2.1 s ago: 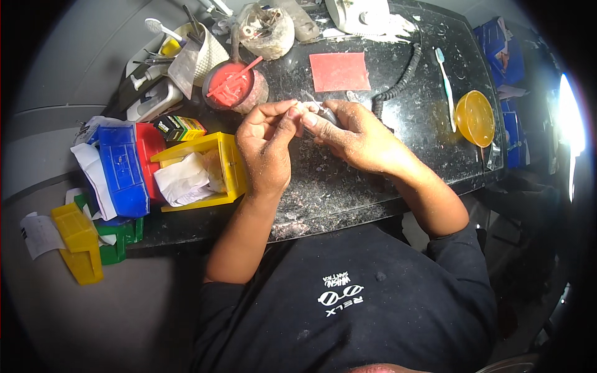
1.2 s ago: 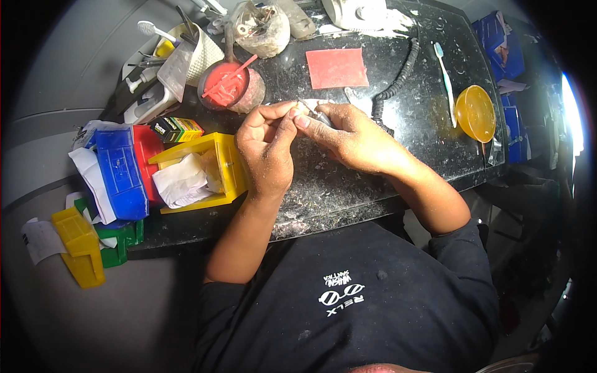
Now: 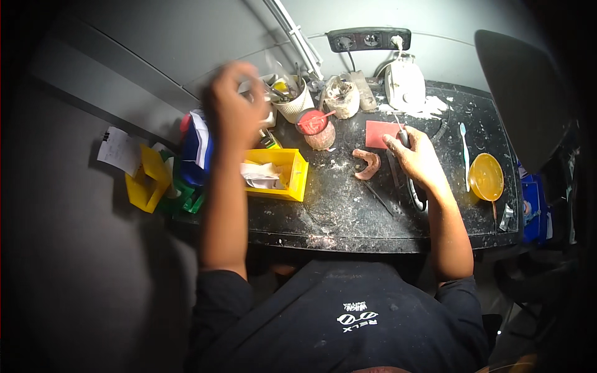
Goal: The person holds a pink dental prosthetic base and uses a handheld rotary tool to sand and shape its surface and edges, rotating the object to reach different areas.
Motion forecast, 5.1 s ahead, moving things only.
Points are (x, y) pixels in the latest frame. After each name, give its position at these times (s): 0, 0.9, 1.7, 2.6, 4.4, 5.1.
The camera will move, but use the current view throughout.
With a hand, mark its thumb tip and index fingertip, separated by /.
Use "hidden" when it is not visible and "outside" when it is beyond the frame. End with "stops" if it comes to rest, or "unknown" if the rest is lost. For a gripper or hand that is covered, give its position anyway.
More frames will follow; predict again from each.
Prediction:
handheld rotary tool: (404, 138) (406, 141) (409, 138) (415, 137) (402, 148) (388, 157)
left hand: (263, 80)/(261, 79) (243, 108)/(256, 93) (244, 105)/(257, 91) (242, 105)/(258, 86) (364, 164)/(364, 160) (368, 158)/(367, 146)
right hand: (388, 139)/(399, 147) (393, 144)/(397, 137) (396, 141)/(400, 136) (404, 142)/(410, 144) (388, 150)/(401, 153) (378, 160)/(380, 153)

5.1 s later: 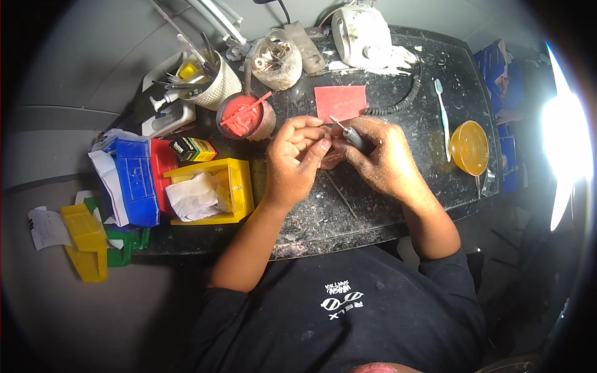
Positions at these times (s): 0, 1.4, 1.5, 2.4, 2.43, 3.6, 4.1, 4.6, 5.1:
handheld rotary tool: (354, 138) (356, 133) (357, 132) (353, 133) (353, 134) (370, 131) (367, 133) stops
left hand: (325, 140)/(322, 124) (344, 171)/(330, 131) (344, 171)/(331, 131) (338, 168)/(331, 130) (339, 168)/(331, 130) (317, 157)/(331, 139) (332, 160)/(328, 140) (331, 158)/(330, 146) (326, 155)/(327, 143)
right hand: (341, 144)/(342, 133) (342, 140)/(345, 127) (344, 142)/(346, 128) (347, 147)/(347, 131) (347, 147)/(347, 130) (335, 150)/(339, 135) (332, 151)/(341, 147) stops

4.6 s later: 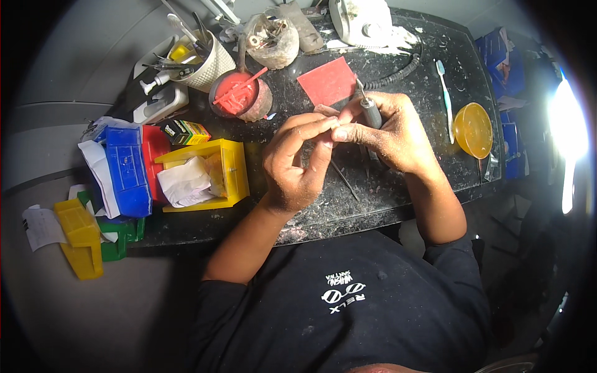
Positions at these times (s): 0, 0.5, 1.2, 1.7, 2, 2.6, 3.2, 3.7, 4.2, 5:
handheld rotary tool: (371, 113) (370, 113) (348, 121) (339, 132) (339, 133) (337, 134) (336, 133) (336, 134) (336, 134) (341, 136)
left hand: (332, 137)/(330, 123) (326, 133)/(327, 121) (315, 123)/(313, 110) (312, 126)/(309, 115) (310, 126)/(309, 114) (309, 126)/(308, 115) (308, 126)/(306, 114) (308, 126)/(306, 115) (309, 125)/(306, 114) (313, 134)/(307, 117)
right hand: (335, 133)/(342, 128) (337, 130)/(341, 127) (321, 139)/(338, 139) (311, 146)/(329, 144) (311, 144)/(327, 142) (308, 144)/(326, 146) (307, 142)/(326, 148) (306, 142)/(327, 147) (307, 143)/(327, 149) (309, 147)/(329, 150)

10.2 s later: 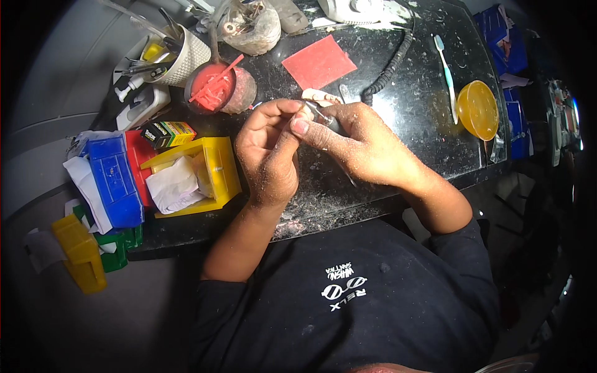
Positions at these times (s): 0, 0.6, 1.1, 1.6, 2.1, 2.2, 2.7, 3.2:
handheld rotary tool: (330, 122) (330, 122) (330, 121) (331, 121) (331, 120) (330, 122) (347, 106) (346, 107)
right hand: (297, 129)/(326, 149) (296, 127)/(325, 150) (297, 125)/(322, 147) (296, 127)/(326, 149) (297, 124)/(324, 144) (297, 128)/(326, 149) (317, 116)/(316, 125) (313, 113)/(321, 130)

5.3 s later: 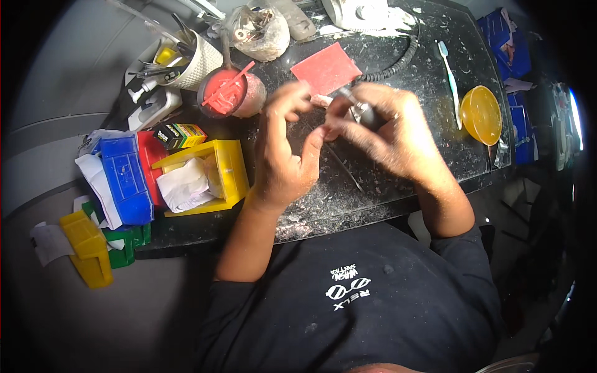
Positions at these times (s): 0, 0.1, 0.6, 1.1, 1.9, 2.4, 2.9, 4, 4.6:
handheld rotary tool: (364, 113) (392, 84) (361, 99) (401, 86) (378, 104) (375, 104) (372, 100) (373, 101) (374, 105)
pink denture base: (325, 103) (325, 103) (337, 118) (349, 119) (345, 135) (345, 137) (346, 141) (351, 143) (351, 145)
small white artificial tooth: hidden hidden hidden (357, 80) (336, 104) (334, 106) (338, 114) (341, 120) hidden
left hand: (322, 127)/(304, 93) (333, 137)/(300, 78) (336, 138)/(321, 98) (342, 161)/(296, 99) (349, 166)/(306, 110) (346, 167)/(303, 109) (328, 148)/(302, 105) (345, 164)/(306, 110) (348, 167)/(308, 111)
right hand: (338, 126)/(341, 110) (367, 91)/(371, 77) (347, 103)/(350, 92) (363, 85)/(370, 71) (346, 112)/(347, 91) (347, 112)/(345, 94) (349, 113)/(345, 108) (350, 114)/(348, 115) (348, 124)/(350, 125)

